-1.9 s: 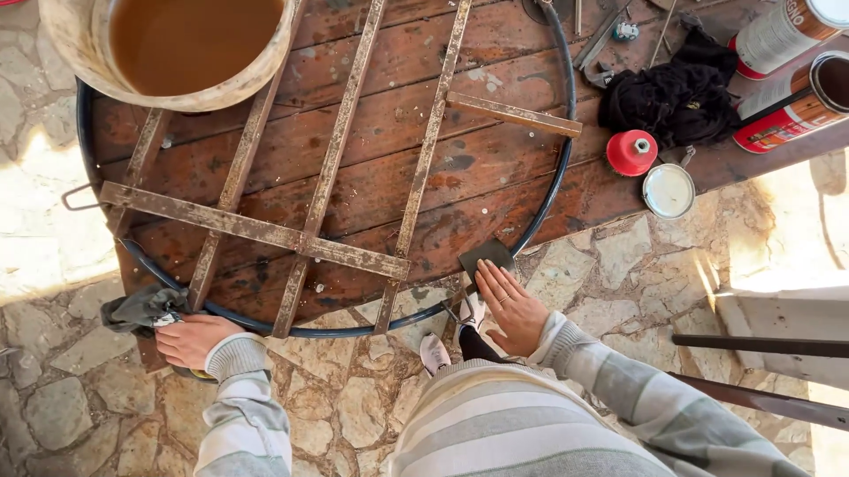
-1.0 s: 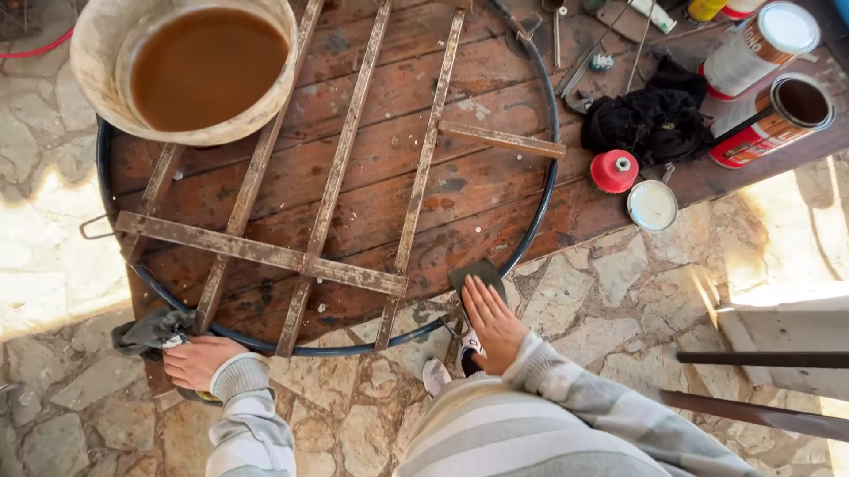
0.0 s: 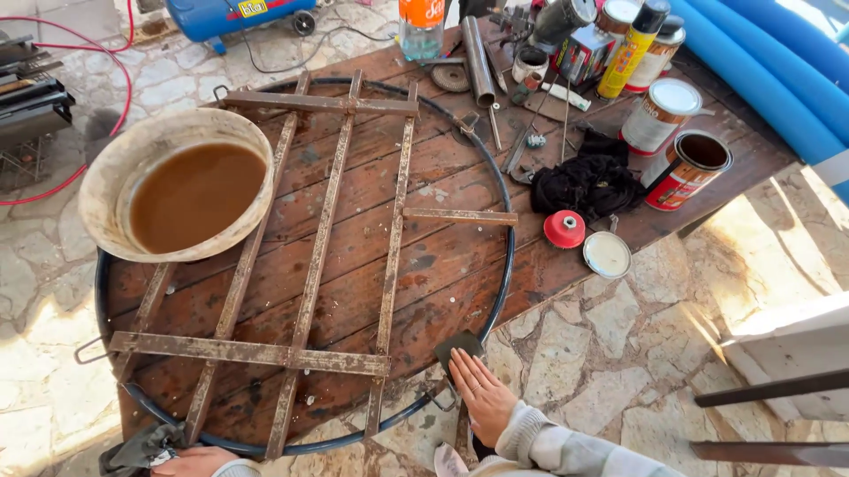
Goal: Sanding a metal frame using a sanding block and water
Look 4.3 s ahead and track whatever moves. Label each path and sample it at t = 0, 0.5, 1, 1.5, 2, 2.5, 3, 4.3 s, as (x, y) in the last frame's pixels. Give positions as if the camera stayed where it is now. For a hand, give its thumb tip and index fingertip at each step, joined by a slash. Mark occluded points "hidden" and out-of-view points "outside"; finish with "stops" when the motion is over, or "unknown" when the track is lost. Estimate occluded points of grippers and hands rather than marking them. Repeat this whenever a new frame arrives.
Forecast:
dark sandpaper sheet: (460, 352) (455, 341) (466, 342) (461, 334) (473, 330) (464, 322) (469, 334) (473, 318)
right hand: (466, 416)/(448, 365) (453, 399)/(439, 345) (468, 410)/(452, 351) (454, 396)/(448, 339) (467, 403)/(465, 336) (453, 393)/(454, 324) (482, 396)/(460, 346) (485, 357)/(470, 330)

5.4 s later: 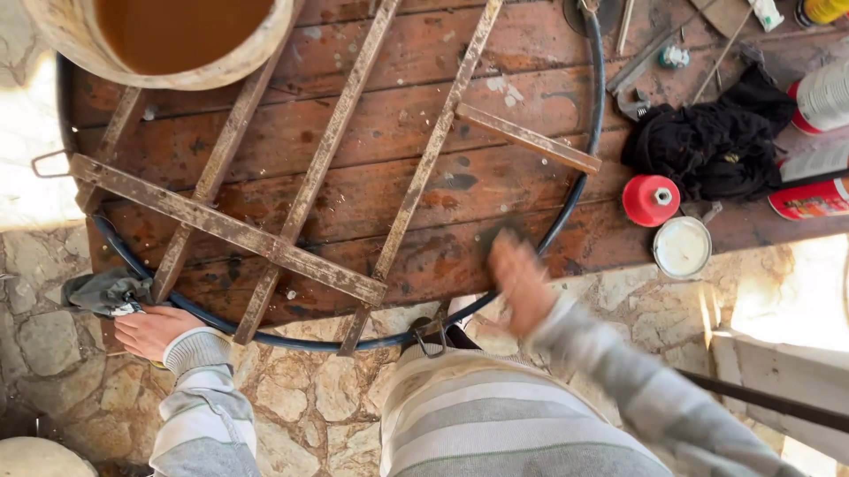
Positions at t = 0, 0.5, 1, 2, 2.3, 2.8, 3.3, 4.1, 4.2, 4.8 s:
dark sandpaper sheet: (505, 245) (516, 251) (567, 201) (482, 285) (464, 288) (519, 265) (464, 298) (515, 265) (525, 248) (494, 282)
gray-green rag: (106, 291) (108, 293) (106, 295) (106, 294) (105, 294) (108, 292) (108, 292) (111, 292) (109, 290) (127, 301)
right hand: (476, 316)/(494, 240) (499, 337)/(508, 257) (530, 262)/(563, 194) (471, 372)/(473, 292) (450, 384)/(456, 299) (478, 338)/(510, 267) (434, 387)/(450, 301) (472, 331)/(502, 266) (472, 302)/(509, 244) (454, 345)/(480, 279)

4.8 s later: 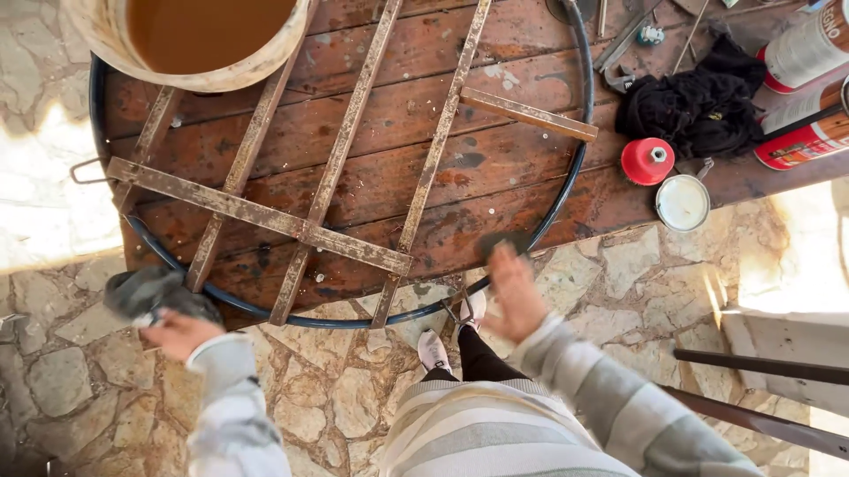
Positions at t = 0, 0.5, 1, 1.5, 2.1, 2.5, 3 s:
dark sandpaper sheet: (504, 249) (520, 215) (561, 163) (549, 196) (555, 190) (658, 126) (694, 150)
gray-green rag: (157, 295) (269, 413) (398, 383) (488, 263) (487, 233) (515, 198) (533, 186)
left hand: (163, 310)/(144, 320) (236, 423)/(248, 425) (383, 407)/(397, 416) (508, 289)/(481, 276) (524, 259)/(507, 229) (558, 206)/(544, 179) (557, 197)/(553, 173)
right hand: (473, 314)/(491, 248) (480, 273)/(502, 211) (535, 203)/(544, 152) (543, 235)/(536, 195) (553, 227)/(549, 187) (688, 127)/(676, 104) (735, 152)/(713, 133)

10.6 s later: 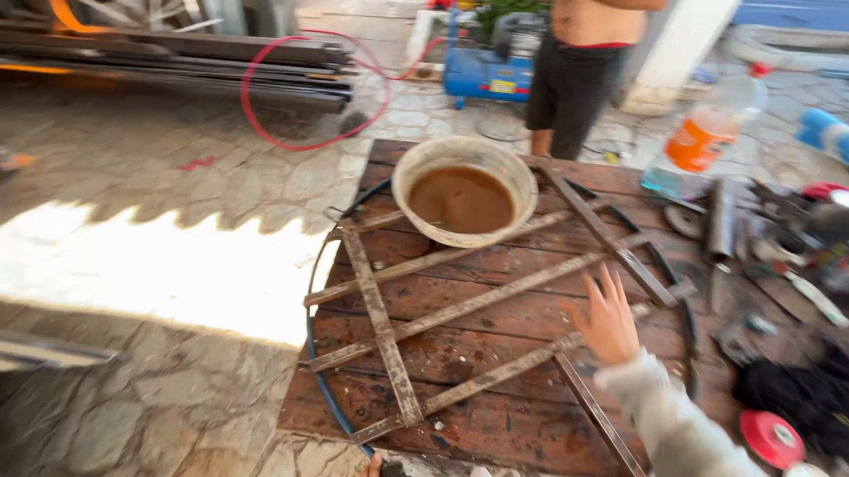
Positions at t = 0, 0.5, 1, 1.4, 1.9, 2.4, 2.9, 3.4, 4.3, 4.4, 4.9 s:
dark sandpaper sheet: hidden hidden hidden (449, 223) (449, 178) (501, 213) (506, 382) outside outside outside outside
gray-green rag: hidden hidden outside outside outside outside outside (298, 446) (354, 384) stops
round metal frame with crossbars: hidden hidden (499, 296) (495, 295) (495, 293) (493, 297) (480, 301) stops
right hand: (565, 305)/(585, 276) (452, 245)/(457, 203) (456, 241)/(461, 226) (457, 220)/(457, 221) (458, 168)/(459, 168) (526, 217)/(518, 215) (514, 388)/(518, 374) outside outside/(566, 472) outside/(567, 472) outside

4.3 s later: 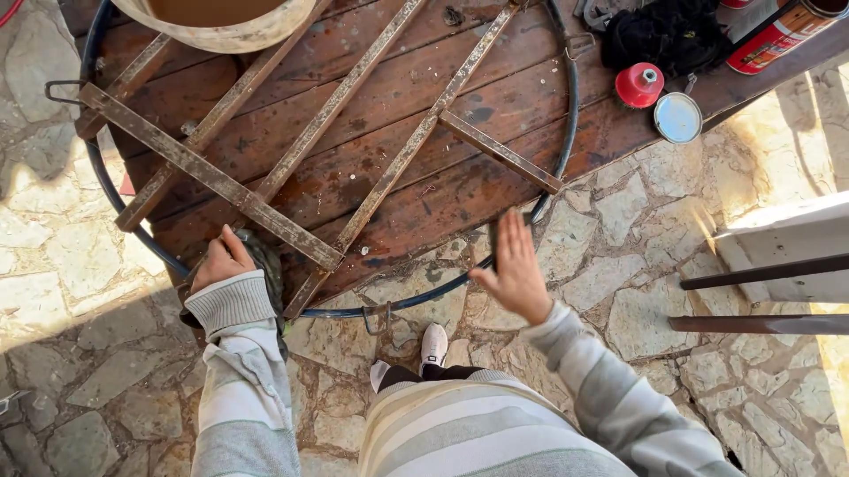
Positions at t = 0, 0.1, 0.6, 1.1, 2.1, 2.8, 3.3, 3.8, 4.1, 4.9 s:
dark sandpaper sheet: (507, 238) (509, 236) (474, 263) (519, 221) (511, 232) (449, 283) (515, 219) (489, 255) (511, 247) (503, 237)
right hand: (465, 271)/(500, 218) (461, 272)/(500, 218) (430, 299)/(467, 246) (483, 230)/(529, 208) (477, 271)/(513, 216) (409, 342)/(438, 271) (481, 230)/(528, 200) (463, 263)/(506, 240) (514, 239)/(530, 232) (466, 256)/(503, 208)

